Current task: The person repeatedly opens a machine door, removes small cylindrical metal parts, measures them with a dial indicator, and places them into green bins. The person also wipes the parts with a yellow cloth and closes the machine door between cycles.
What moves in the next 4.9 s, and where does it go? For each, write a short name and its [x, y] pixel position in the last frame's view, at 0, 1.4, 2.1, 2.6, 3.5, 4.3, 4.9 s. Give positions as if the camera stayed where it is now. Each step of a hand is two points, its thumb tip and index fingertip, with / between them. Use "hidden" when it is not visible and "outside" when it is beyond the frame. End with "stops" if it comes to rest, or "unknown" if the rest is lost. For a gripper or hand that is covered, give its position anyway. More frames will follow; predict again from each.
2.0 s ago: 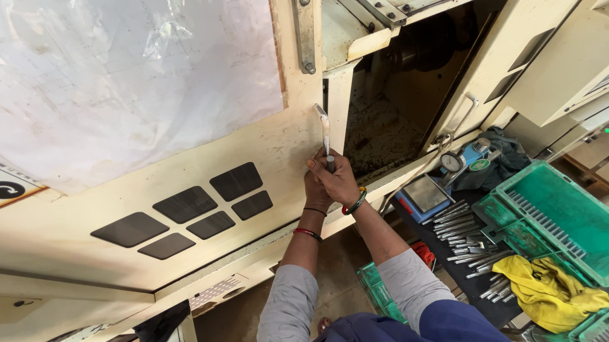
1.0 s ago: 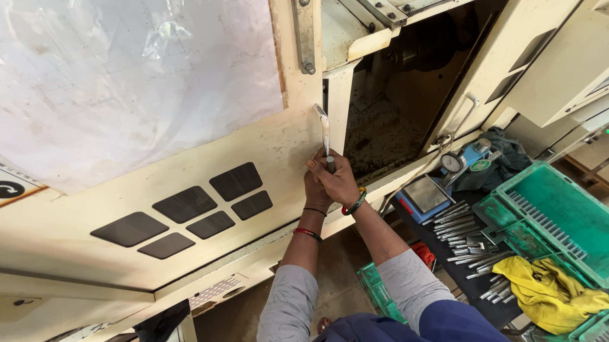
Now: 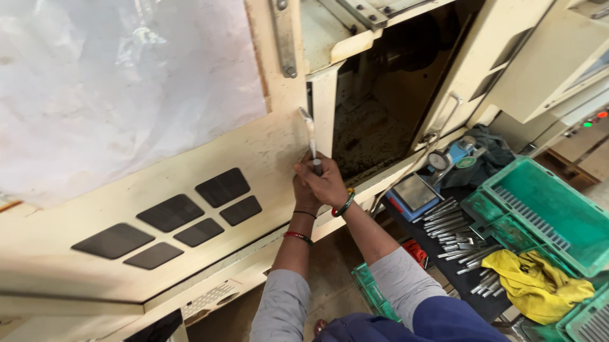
left hand: [314, 162]/[326, 162] [310, 167]/[308, 167] [315, 162]/[308, 163] [310, 156]/[303, 160] [296, 165]/[295, 159] [301, 199]/[300, 186] [507, 225]/[516, 208]
right hand: [297, 167]/[307, 182] [291, 169]/[303, 185] [295, 165]/[304, 182] [297, 163]/[305, 181] [300, 164]/[292, 161] [298, 157]/[289, 157] [289, 162]/[284, 161]

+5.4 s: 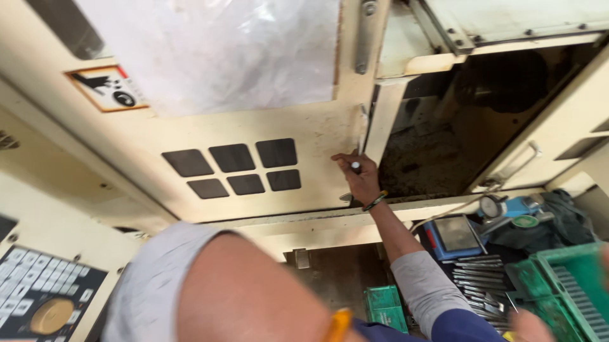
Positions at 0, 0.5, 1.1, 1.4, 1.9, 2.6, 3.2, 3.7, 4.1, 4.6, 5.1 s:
cream sliding machine door: [231, 103] [231, 103] [231, 103] [231, 101] [214, 106] [134, 119] [67, 143] [69, 137] [76, 138] [71, 140] [69, 140]
cylindrical steel rod: [356, 167] [355, 169] [354, 167] [352, 189] [348, 217] [282, 152] [269, 131] [260, 115] [258, 113] stops
cylindrical steel rod: hidden hidden hidden hidden hidden [241, 102] [248, 107] [254, 111] [235, 114] [231, 123] [238, 128]
left hand: [523, 315]/[557, 308] [551, 333]/outside [494, 247]/[551, 234] [391, 146]/[363, 128] [357, 149]/[342, 151] [239, 161]/[231, 170] [178, 165]/[175, 180] stops
right hand: [339, 160]/[334, 158] [336, 160]/[331, 159] [338, 162]/[333, 161] [337, 172]/[333, 161] [369, 182]/[358, 186] [298, 145]/[302, 141] [248, 103]/[261, 114] [276, 112]/[289, 108] [260, 112]/[280, 109] [253, 119]/[265, 109] [255, 129]/[265, 116]

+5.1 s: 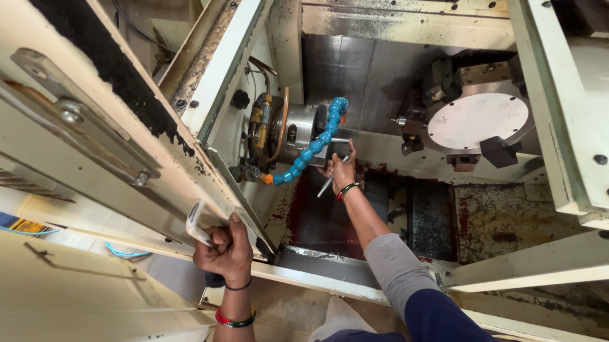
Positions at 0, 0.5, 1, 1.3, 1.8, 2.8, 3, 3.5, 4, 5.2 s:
cream sliding machine door: [105, 152] [103, 149] [120, 147] [168, 143] [199, 164] [268, 205] [318, 239] [488, 316] outside outside
cylindrical steel rod: [327, 183] [328, 178] [338, 223] hidden hidden hidden hidden outside outside outside
left hand: [232, 217]/[223, 238] [230, 216]/[225, 241] [234, 208]/[227, 226] [236, 198]/[226, 222] [249, 198]/[241, 217] [407, 243]/[394, 230] [449, 269]/[432, 262] [536, 303]/[515, 293] outside outside
right hand: [332, 153]/[348, 138] [330, 151]/[348, 136] [322, 182]/[322, 168] [260, 316]/[259, 318] outside outside [346, 334]/[345, 326] outside outside outside

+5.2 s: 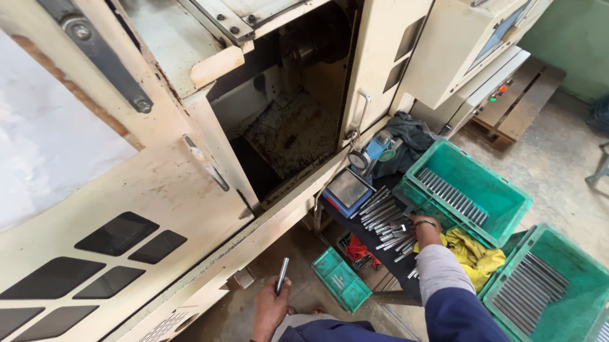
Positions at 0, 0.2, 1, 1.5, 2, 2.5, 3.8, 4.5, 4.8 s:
cylindrical steel rod: [282, 276] [289, 273] [300, 273] [299, 273] [290, 266] [245, 235] [263, 245] [260, 257] [261, 254]
flat metal snap gauges: [400, 229] [400, 229] [399, 228] [403, 225] [354, 250] [279, 250] [273, 250] [263, 259] [259, 263]
left hand: [288, 284]/[286, 284] [295, 278]/[292, 278] [306, 281]/[304, 283] [304, 279]/[302, 281] [299, 271]/[294, 275] [252, 251]/[249, 236] [257, 261]/[248, 251] [253, 266]/[248, 264] [251, 260]/[247, 259]
right hand: [402, 209]/[414, 226] [413, 203]/[414, 203] [394, 238]/[400, 212] [397, 239]/[404, 214] [358, 249]/[358, 245] [277, 231]/[274, 245] [273, 233]/[273, 248] [260, 247]/[258, 257] [265, 254]/[257, 261]

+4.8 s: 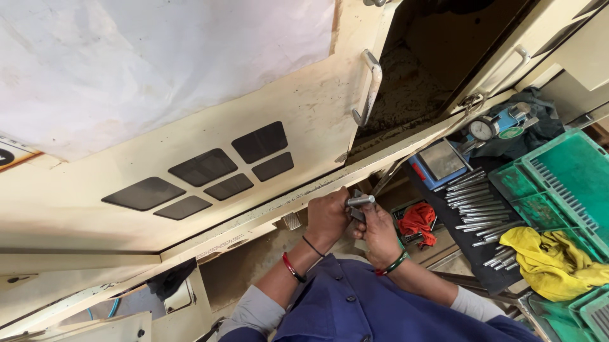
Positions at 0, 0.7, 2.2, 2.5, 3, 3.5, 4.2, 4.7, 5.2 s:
cylindrical steel rod: [359, 200] [358, 203] [370, 254] [370, 262] [351, 206] [344, 195] [352, 202] [363, 209] [355, 214]
flat metal snap gauges: [358, 209] [357, 207] hidden hidden [377, 196] [400, 187] [367, 203] [362, 212] [355, 218]
left hand: [347, 205]/[345, 202] [351, 217]/[354, 210] [381, 270]/[361, 272] [377, 272]/[364, 276] [366, 226]/[351, 203] [350, 199]/[346, 197] [349, 215]/[344, 206] [350, 223]/[350, 208] [348, 223]/[343, 219]
right hand: [366, 201]/[354, 207] [362, 197]/[353, 205] [347, 236]/[353, 252] [343, 245]/[356, 256] [408, 167]/[387, 191] [412, 159]/[399, 179] [378, 180]/[372, 200] [366, 185]/[353, 204] [354, 187]/[351, 216]

